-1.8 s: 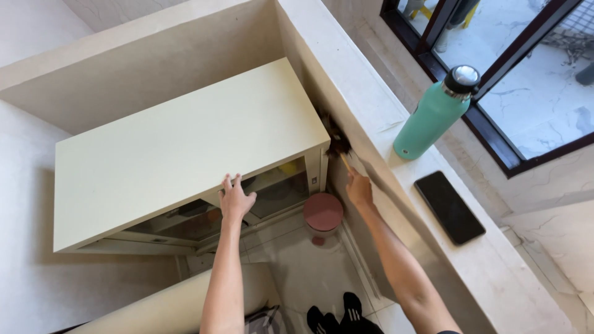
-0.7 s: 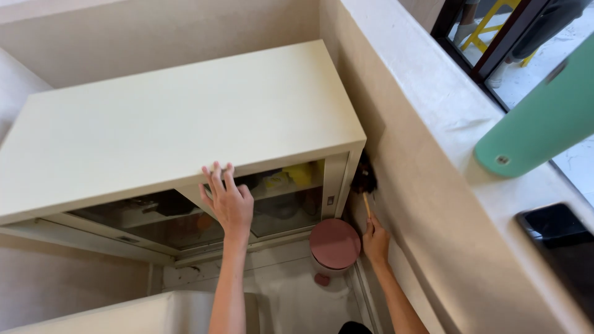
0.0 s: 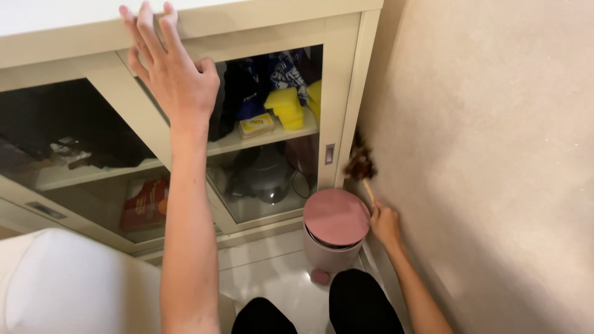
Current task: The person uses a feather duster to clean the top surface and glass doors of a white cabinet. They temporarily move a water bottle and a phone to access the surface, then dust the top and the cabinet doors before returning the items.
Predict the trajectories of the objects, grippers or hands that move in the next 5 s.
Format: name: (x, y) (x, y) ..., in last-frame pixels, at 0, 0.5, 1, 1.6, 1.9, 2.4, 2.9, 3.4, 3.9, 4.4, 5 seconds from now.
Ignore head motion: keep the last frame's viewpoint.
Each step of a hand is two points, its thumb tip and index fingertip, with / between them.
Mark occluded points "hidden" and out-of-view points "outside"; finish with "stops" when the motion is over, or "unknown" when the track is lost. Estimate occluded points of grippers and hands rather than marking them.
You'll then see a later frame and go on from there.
brown feather duster with wooden handle: (360, 162) (376, 137) (390, 137) (231, 114) (228, 118) (250, 163) (252, 103) (250, 100) (285, 106) (319, 126) (366, 114)
left hand: (190, 68)/(169, 13) (194, 76)/(168, 13) (186, 73)/(187, 14) (121, 195)/(105, 204) (114, 197)/(112, 204) (113, 199)/(108, 205) (118, 193)/(108, 204) (118, 193)/(110, 204) (109, 196)/(105, 210) (112, 196)/(101, 207) (110, 199)/(103, 212)
right hand: (375, 205)/(374, 198) (383, 201)/(386, 188) (381, 222)/(382, 209) (327, 125)/(317, 119) (321, 116)/(304, 109) (325, 131)/(307, 126) (341, 127)/(330, 123) (337, 134)/(329, 128) (339, 177)/(337, 175) (353, 197)/(348, 191) (380, 199)/(376, 192)

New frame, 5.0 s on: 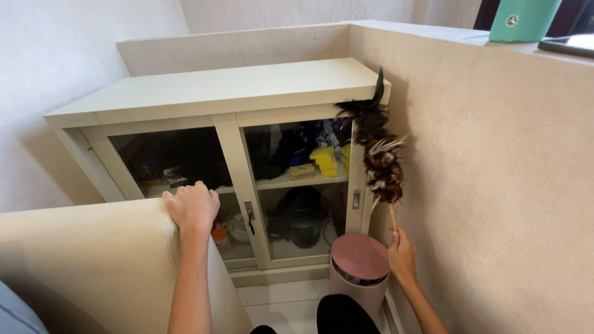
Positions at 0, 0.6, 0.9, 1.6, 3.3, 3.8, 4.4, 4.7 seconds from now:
brown feather duster with wooden handle: (381, 165) (388, 230) (373, 245) (312, 211) (306, 163) (314, 185) (287, 179) (287, 173)
left hand: (208, 191)/(200, 200) (217, 191)/(205, 199) (214, 190)/(204, 203) (281, 250)/(279, 250) unknown
right hand: (395, 232)/(392, 229) (420, 299)/(419, 279) (414, 279)/(412, 263) (372, 209)/(359, 204) (376, 159)/(361, 156) (354, 158)/(341, 158) (340, 159)/(326, 155) (344, 163)/(331, 157)

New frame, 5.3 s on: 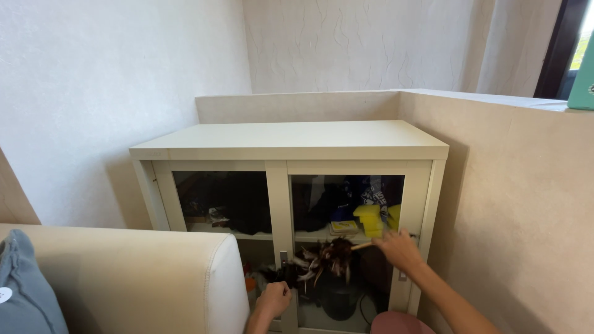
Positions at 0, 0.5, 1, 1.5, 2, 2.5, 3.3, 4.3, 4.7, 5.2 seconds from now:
brown feather duster with wooden handle: (329, 257) (366, 246) (364, 268) (330, 299) (331, 318) outside (311, 328) (312, 287) (300, 287) (309, 224)
cabinet key with black strap: (283, 274) (282, 277) (281, 279) (286, 277) (285, 276) (284, 275) (286, 276) hidden hidden (311, 277)
left hand: (289, 294)/(288, 297) (293, 296)/(291, 298) (295, 300)/(295, 301) (298, 293)/(296, 296) (301, 291)/(300, 293) (301, 290)/(301, 293) (303, 291)/(303, 293) (292, 251)/(294, 254) (282, 227)/(282, 229) (282, 230)/(284, 231)
right hand: (387, 247)/(375, 239) (415, 209)/(402, 209) (417, 236)/(409, 236) (379, 285)/(369, 279) (367, 302)/(366, 300) (377, 312)/(380, 308) (347, 324)/(345, 323) (358, 311)/(349, 300) (357, 315)/(347, 305) (351, 266)/(346, 262)

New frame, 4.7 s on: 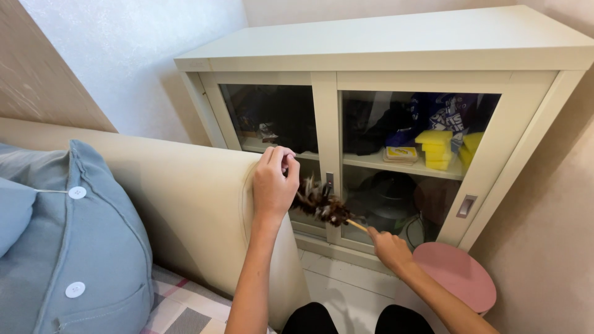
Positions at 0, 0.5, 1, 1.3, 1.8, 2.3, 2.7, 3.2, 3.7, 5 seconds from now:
brown feather duster with wooden handle: (327, 206) (340, 146) (343, 117) (324, 120) (305, 109) (271, 103) (257, 122) (270, 98) (269, 116) (291, 222)
left hand: (291, 156)/(291, 157) (291, 159)/(294, 160) (300, 177)/(302, 174) (307, 178)/(310, 176) (322, 186)/(325, 184) (323, 204)/(322, 199) (309, 215)/(306, 210) (315, 205)/(315, 201) (317, 204)/(317, 200) (314, 215)/(316, 213)
right hand: (379, 239)/(371, 228) (379, 195)/(376, 190) (381, 173)/(379, 167) (374, 162)/(373, 156) (359, 143)/(358, 139) (323, 146)/(308, 126) (316, 154)/(299, 138) (334, 134)/(315, 115) (332, 144)/(311, 130) (319, 243)/(319, 244)

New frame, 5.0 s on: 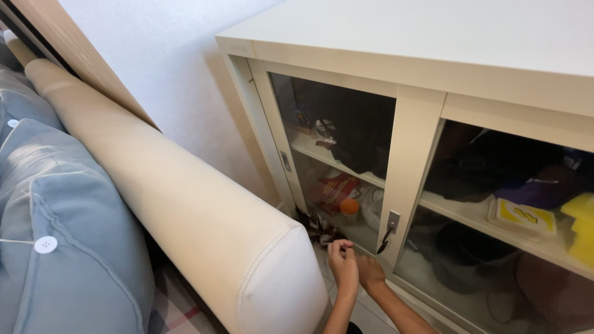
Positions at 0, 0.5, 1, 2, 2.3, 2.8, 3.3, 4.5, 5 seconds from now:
brown feather duster with wooden handle: (327, 234) (333, 234) (302, 186) (356, 151) (363, 141) (359, 176) (342, 135) (393, 157) (380, 192)
cabinet key with black strap: (384, 241) (384, 241) (384, 241) (402, 230) (405, 228) (396, 240) (387, 252) (387, 292) (388, 301)
left hand: (349, 247)/(351, 246) (348, 252)/(352, 253) (345, 254)/(351, 254) (407, 233)/(398, 232) (408, 231)/(400, 235) (407, 233)/(400, 236) (390, 248)/(393, 252) (386, 272)/(388, 282) (389, 274)/(390, 284)
right hand: (353, 266)/(355, 266) (366, 261)/(360, 253) (356, 250)/(343, 221) (439, 207)/(421, 186) (445, 206)/(429, 184) (435, 209)/(409, 190) (417, 194)/(402, 169) (471, 243)/(463, 221) (460, 247)/(449, 228)

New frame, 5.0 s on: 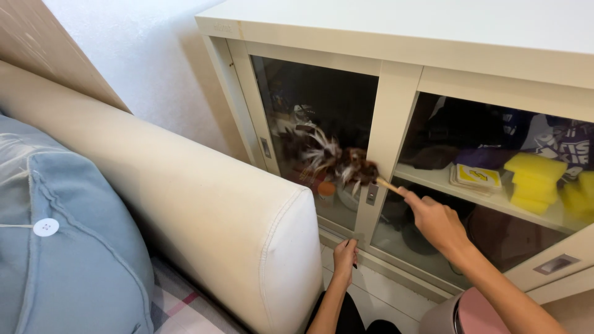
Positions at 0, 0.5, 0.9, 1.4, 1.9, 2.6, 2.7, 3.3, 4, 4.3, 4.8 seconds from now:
brown feather duster with wooden handle: (345, 165) (365, 130) (351, 153) (343, 134) (325, 121) (322, 209) (316, 199) (321, 191) (348, 210) (354, 213) (355, 195)
cabinet key with black strap: (355, 263) (357, 258) (357, 257) (358, 261) (356, 246) (354, 253) (353, 252) (351, 247) (353, 247) (355, 248) (360, 253)
left hand: (355, 240)/(356, 249) (358, 235)/(360, 245) (357, 231)/(361, 242) (362, 237)/(363, 246) (363, 238)/(364, 248) (355, 248)/(361, 255) (355, 249)/(362, 255) (352, 248)/(359, 251) (354, 248)/(361, 250) (357, 246)/(363, 246) (361, 251)/(367, 248)
right hand: (410, 207)/(402, 192) (424, 196)/(421, 179) (415, 208)/(413, 193) (397, 195)/(390, 180) (370, 172)/(368, 162) (359, 231)/(350, 219) (360, 230)/(348, 215) (370, 228)/(361, 217) (389, 233)/(392, 234) (403, 240)/(402, 237) (405, 241)/(404, 237)

